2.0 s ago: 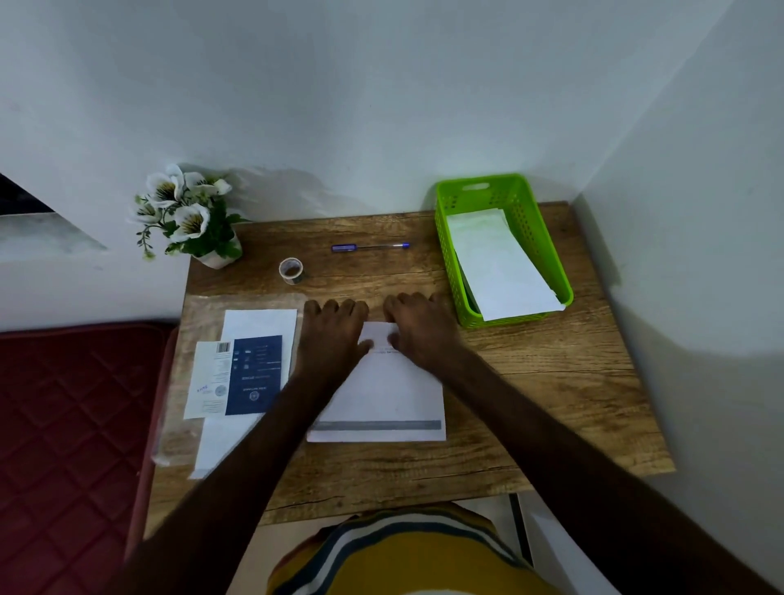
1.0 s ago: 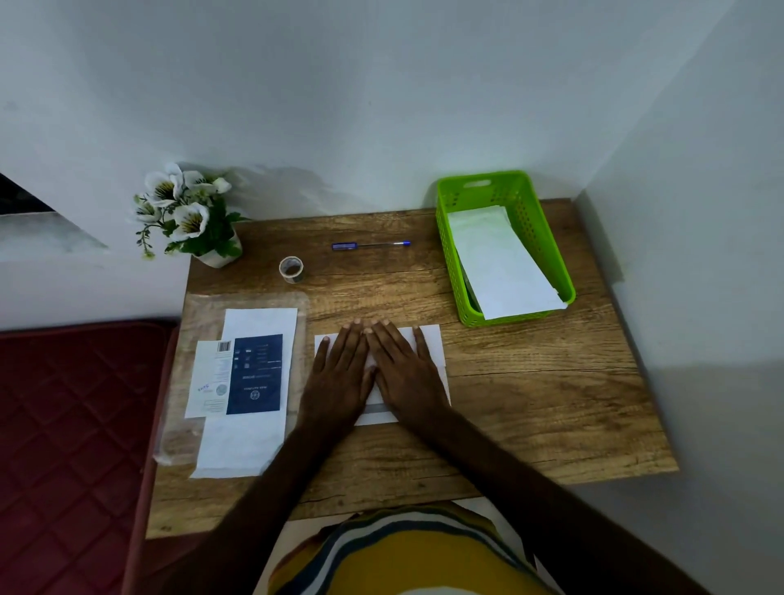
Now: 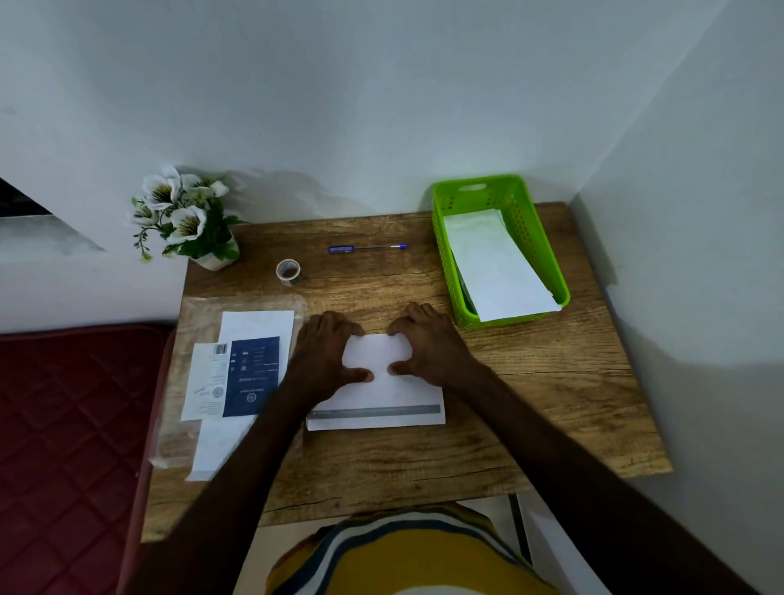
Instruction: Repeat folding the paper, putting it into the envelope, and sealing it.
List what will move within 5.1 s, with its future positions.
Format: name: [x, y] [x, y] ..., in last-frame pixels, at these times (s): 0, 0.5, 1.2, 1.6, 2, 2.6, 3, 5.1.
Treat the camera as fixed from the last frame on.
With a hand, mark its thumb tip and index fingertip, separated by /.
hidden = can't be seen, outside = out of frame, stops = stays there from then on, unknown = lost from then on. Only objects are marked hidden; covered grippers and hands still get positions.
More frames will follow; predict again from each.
white envelope: [245, 395] [245, 395] [245, 395] [245, 395] [245, 395] [245, 395] [248, 394] [257, 367]
left hand: [374, 373]/[360, 333] [375, 376]/[360, 328] [375, 407]/[370, 364] [375, 401]/[367, 367] [372, 401]/[347, 359] [294, 365]/[283, 335] [206, 362]/[199, 334] [249, 328]/[259, 316]
right hand: [388, 369]/[391, 329] [385, 368]/[384, 329] [400, 402]/[399, 364] [383, 396]/[380, 359] [410, 387]/[427, 343] [347, 427]/[351, 401] [273, 479]/[270, 451] [295, 398]/[287, 385]

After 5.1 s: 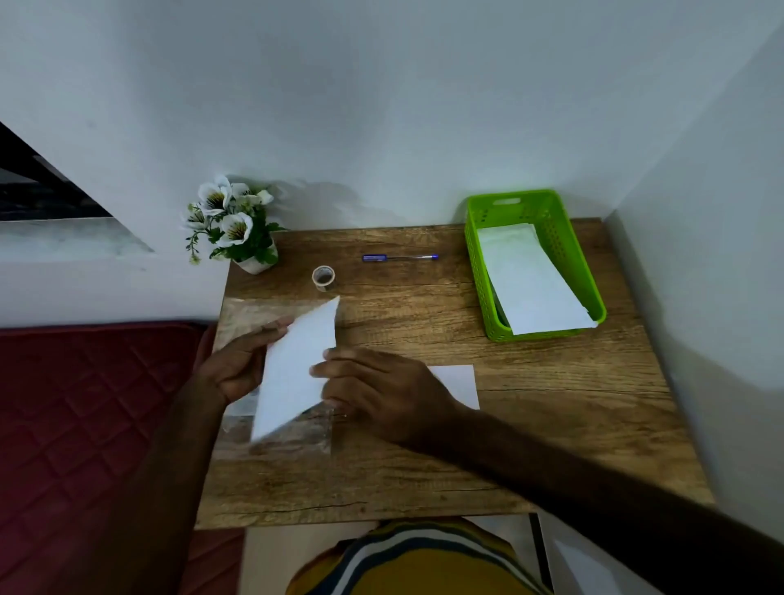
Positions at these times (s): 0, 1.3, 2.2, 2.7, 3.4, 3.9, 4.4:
white sheet of paper: [451, 384] [432, 407] [424, 377] [426, 374] [437, 373] [450, 381] [449, 379]
white envelope: [294, 368] [321, 358] [314, 359] stops
left hand: [286, 330]/[295, 319] [382, 410]/[368, 365] [384, 402]/[360, 358] [378, 397]/[362, 358] [375, 399]/[357, 368] [370, 411]/[358, 381] [372, 392]/[361, 388]
right hand: [333, 399]/[325, 386] [473, 402]/[491, 399] [434, 381]/[470, 365] [441, 369]/[462, 360] [478, 366]/[471, 368] [497, 378]/[491, 377] [496, 372]/[493, 371]

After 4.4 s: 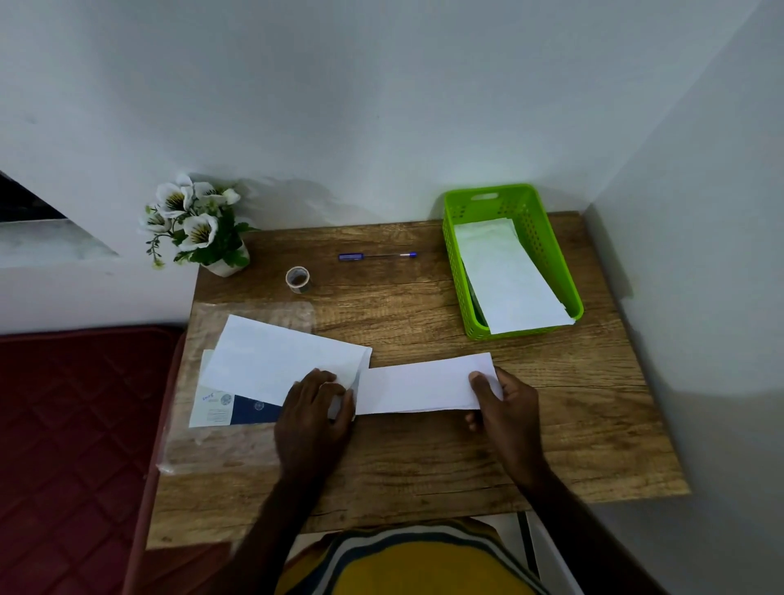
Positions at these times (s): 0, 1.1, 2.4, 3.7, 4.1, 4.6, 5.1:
white sheet of paper: [425, 384] [395, 383] hidden hidden hidden hidden hidden
white envelope: [287, 366] [293, 367] [311, 371] stops
left hand: [350, 395]/[340, 392] [357, 400]/[349, 393] [375, 400]/[367, 394] [374, 412]/[380, 392] [372, 412]/[379, 388] [375, 413]/[380, 387] [366, 391]/[371, 381]
right hand: [475, 372]/[472, 371] [411, 383]/[408, 379] [399, 382]/[385, 378] [388, 348]/[400, 364] [388, 337]/[398, 364] [387, 345]/[396, 369] [383, 384]/[391, 407]

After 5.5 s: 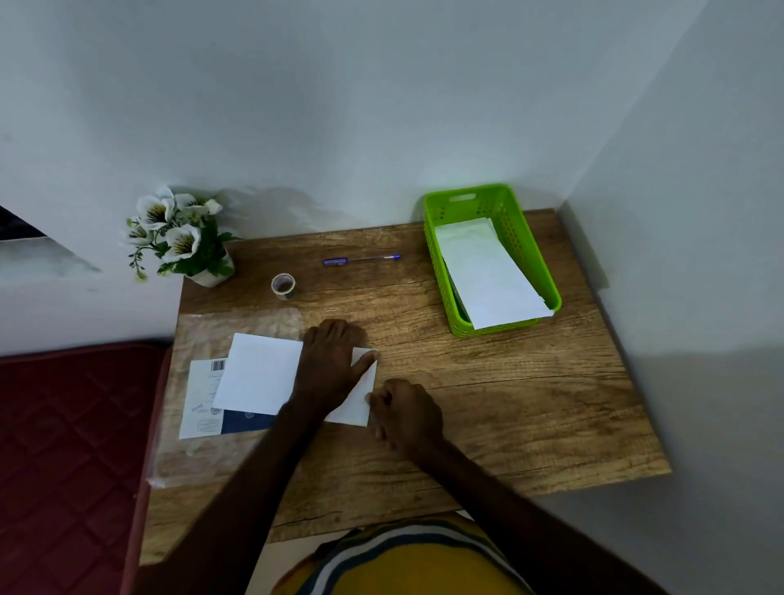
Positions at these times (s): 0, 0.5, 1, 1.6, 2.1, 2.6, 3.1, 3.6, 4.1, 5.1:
white envelope: [294, 379] [297, 379] [299, 376] [302, 378] [363, 381] [380, 386] stops
small roll of stickers: [283, 286] [283, 286] [283, 286] [283, 286] [283, 286] [283, 286] [283, 286] [283, 284] [320, 293] [358, 324]
left hand: [373, 352]/[358, 339] [370, 340]/[370, 344] [370, 330]/[368, 333] [364, 316]/[363, 320] [327, 304]/[325, 308] [329, 316]/[325, 321] [326, 315]/[324, 319] [299, 293]/[283, 284] [317, 301]/[315, 297] [349, 316]/[358, 318]
right hand: [370, 388]/[377, 408] [376, 365]/[386, 391] [367, 360]/[376, 379] [377, 387]/[382, 405] [404, 302]/[395, 312] [401, 305]/[401, 309] [403, 308]/[399, 309] [391, 301]/[397, 311] [391, 302]/[392, 310] [376, 307]/[364, 324]

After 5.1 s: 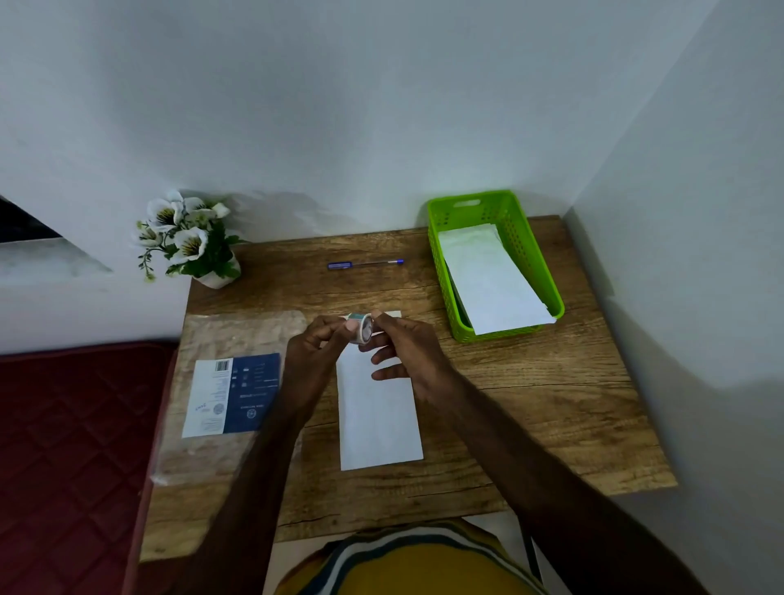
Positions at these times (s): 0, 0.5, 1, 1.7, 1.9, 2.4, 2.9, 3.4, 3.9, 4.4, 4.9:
small roll of stickers: [359, 328] [350, 328] [361, 324] [358, 335] [356, 334] [345, 330] [318, 299] [316, 290] [309, 291] stops
small green sticker: hidden hidden hidden hidden hidden [350, 331] [361, 325] [370, 322] [372, 323] [374, 330] [379, 338]
left hand: [350, 319]/[359, 321] [345, 308]/[352, 318] [349, 321]/[356, 319] [347, 323]/[360, 327] [344, 317]/[355, 328] [335, 315]/[342, 327] [321, 290]/[312, 297] [315, 290]/[303, 289] [368, 334]/[365, 330] [364, 329]/[368, 328] [368, 333]/[374, 337]
right hand: [377, 311]/[365, 327] [369, 338]/[366, 328] [371, 329]/[369, 324] [368, 327]/[365, 321] [366, 326]/[364, 322] [358, 324]/[359, 325] [374, 319]/[371, 317] [379, 323]/[379, 321] [379, 328]/[376, 326] [380, 330]/[378, 333] [384, 341]/[385, 347]

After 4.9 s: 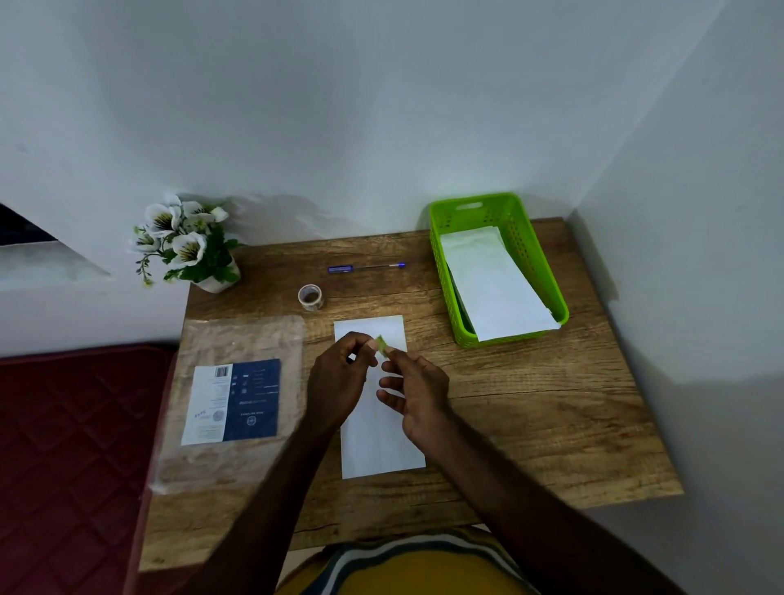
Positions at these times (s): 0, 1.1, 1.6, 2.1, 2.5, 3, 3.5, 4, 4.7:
small green sticker: [381, 345] [396, 322] stops
left hand: [370, 340]/[375, 343] [388, 319]/[388, 329] [392, 321]/[386, 328] [391, 321]/[382, 326] [382, 317]/[375, 317] [385, 316]/[375, 315] [381, 316]/[374, 315] [381, 316]/[374, 316] [356, 350]/[349, 331]
right hand: [386, 348]/[387, 353] [399, 326]/[396, 341] [397, 324]/[396, 343] [393, 320]/[395, 343] [397, 332]/[400, 346] [386, 356]/[397, 318] [383, 354]/[392, 317] [383, 356]/[398, 317] [383, 360]/[392, 322]

